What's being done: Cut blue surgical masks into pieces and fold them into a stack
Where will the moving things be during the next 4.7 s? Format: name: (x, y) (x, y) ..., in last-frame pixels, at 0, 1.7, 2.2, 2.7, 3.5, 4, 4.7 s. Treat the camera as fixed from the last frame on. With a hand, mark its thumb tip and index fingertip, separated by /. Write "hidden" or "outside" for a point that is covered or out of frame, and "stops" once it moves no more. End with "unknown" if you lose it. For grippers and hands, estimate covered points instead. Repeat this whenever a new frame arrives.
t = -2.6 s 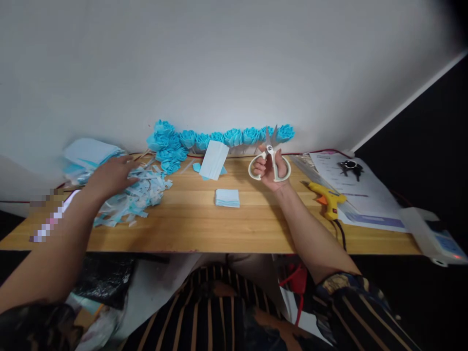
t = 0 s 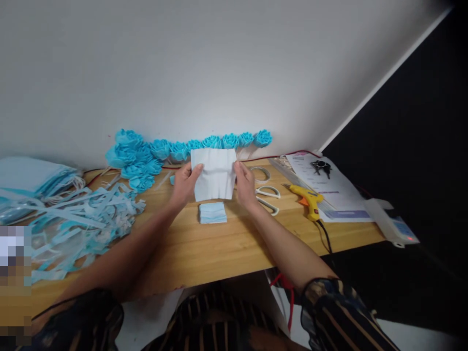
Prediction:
trimmed pleated blue mask: (214, 174) (215, 165) (217, 164) (205, 167) (224, 159) (212, 165) (214, 177)
right hand: (236, 162)/(235, 175) (231, 164)/(234, 177) (232, 164)/(235, 177) (229, 164)/(223, 163) (237, 159)/(233, 161) (222, 169)/(221, 164) (234, 161)/(238, 177)

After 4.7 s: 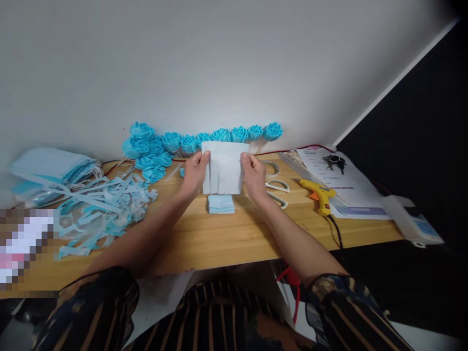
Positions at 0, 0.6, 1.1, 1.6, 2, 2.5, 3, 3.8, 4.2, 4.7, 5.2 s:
trimmed pleated blue mask: (224, 168) (224, 169) (226, 172) (224, 175) (233, 169) (221, 155) (224, 165) (225, 164) (225, 163) (226, 165) (224, 175)
left hand: (212, 149)/(207, 164) (208, 149)/(207, 161) (214, 152)/(206, 168) (208, 149)/(204, 164) (219, 155)/(221, 163) (215, 153)/(211, 149) (208, 155)/(208, 154) (212, 159)/(212, 151) (212, 160)/(213, 150) (213, 163)/(214, 148) (229, 169)/(229, 155)
right hand: (244, 152)/(247, 169) (247, 151)/(249, 167) (245, 150)/(251, 166) (246, 152)/(254, 169) (253, 147)/(255, 165) (233, 159)/(236, 166) (242, 158)/(241, 156) (240, 155)/(240, 150) (242, 153)/(242, 147) (241, 155)/(244, 160) (231, 163)/(236, 169)

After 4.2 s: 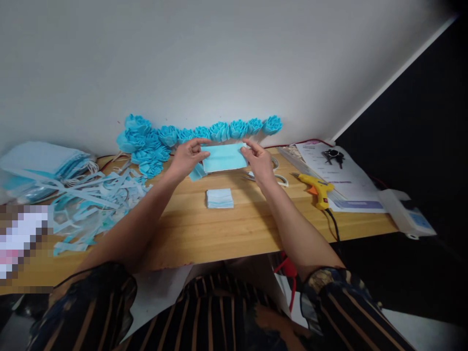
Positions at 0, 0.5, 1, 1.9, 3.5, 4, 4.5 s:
trimmed pleated blue mask: (224, 158) (225, 159) (222, 170) (219, 173) (215, 180) (217, 177) (223, 171)
left hand: (210, 154)/(211, 144) (211, 157)/(212, 142) (227, 163)/(228, 149) (219, 157)/(221, 161) unknown
right hand: (241, 147)/(241, 141) (240, 149)/(243, 154) (229, 157)/(235, 163) (228, 157)/(225, 158) (228, 158)/(226, 164) (231, 155)/(228, 162) (236, 151)/(237, 161)

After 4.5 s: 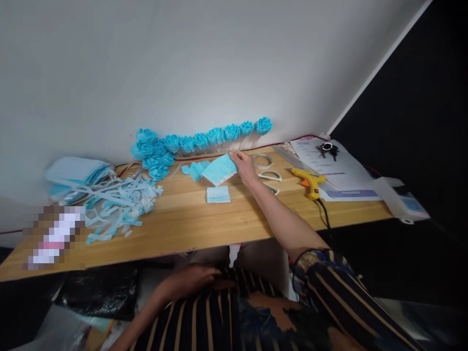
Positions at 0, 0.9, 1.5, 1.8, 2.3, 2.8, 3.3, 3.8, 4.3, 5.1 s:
trimmed pleated blue mask: (220, 170) (219, 161) (217, 163) (216, 162) (216, 164) (215, 161) (214, 163) (212, 164) (197, 158) (212, 167)
left hand: (214, 286)/(228, 282) (211, 155)/(214, 154) (211, 160)/(214, 160) (206, 158)/(209, 161) (205, 155)/(206, 162) (205, 155)/(210, 158) (212, 162)/(212, 161) (217, 165)/(218, 162) (202, 158)/(200, 151) (209, 159)/(214, 161)
right hand: (229, 152)/(232, 160) (237, 145)/(234, 163) (228, 153)/(235, 165) (228, 153)/(236, 165) (226, 156)/(228, 164) (226, 156)/(226, 160) (225, 156)/(229, 165) (220, 157)/(223, 166) (264, 183)/(264, 178) (255, 170)/(254, 170)

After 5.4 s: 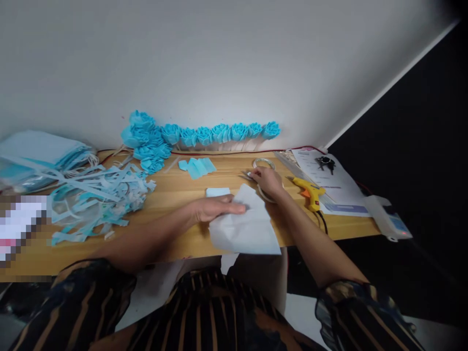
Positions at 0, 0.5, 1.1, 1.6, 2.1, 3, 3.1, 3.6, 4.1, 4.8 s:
white-handled scissors: (260, 184) (260, 184) (260, 184) (262, 186) (258, 146) (247, 152) (244, 156) (241, 157) stops
trimmed pleated blue mask: (245, 224) (255, 273) (253, 276) (231, 174) (215, 128) (203, 122) (201, 122) (204, 122) (208, 126) (208, 126)
left hand: (245, 209)/(248, 213) (238, 271)/(252, 271) (236, 278)/(246, 274) (234, 172)/(235, 173) (224, 130)/(222, 129) (215, 124)/(211, 120) (213, 122)/(209, 119) (216, 125)/(213, 124) (221, 129)/(217, 125) (220, 129)/(217, 128)
right hand: (251, 173)/(252, 176) (183, 171)/(182, 174) (202, 173)/(199, 177) (264, 190)/(262, 181) (249, 148)/(247, 141) (243, 153)/(235, 150) (237, 159)/(230, 155) (234, 161)/(227, 159) stops

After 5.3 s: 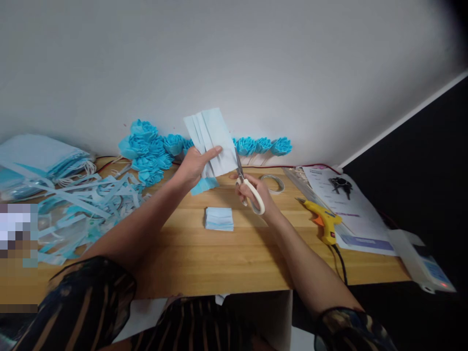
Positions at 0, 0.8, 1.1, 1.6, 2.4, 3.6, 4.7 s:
trimmed pleated blue mask: (211, 142) (210, 142) (211, 142) (212, 144) (210, 146) (220, 153) (219, 152)
left hand: (224, 147)/(221, 143) (224, 147)/(220, 143) (224, 146)/(220, 143) (225, 148)/(222, 145) (227, 153)/(224, 148) (234, 160)/(229, 155) (234, 160)/(228, 156)
right hand: (235, 184)/(229, 179) (234, 185)/(229, 179) (234, 185)/(229, 179) (233, 186)/(229, 179) (233, 185)/(226, 179) (235, 184)/(235, 186) (234, 183)/(239, 191)

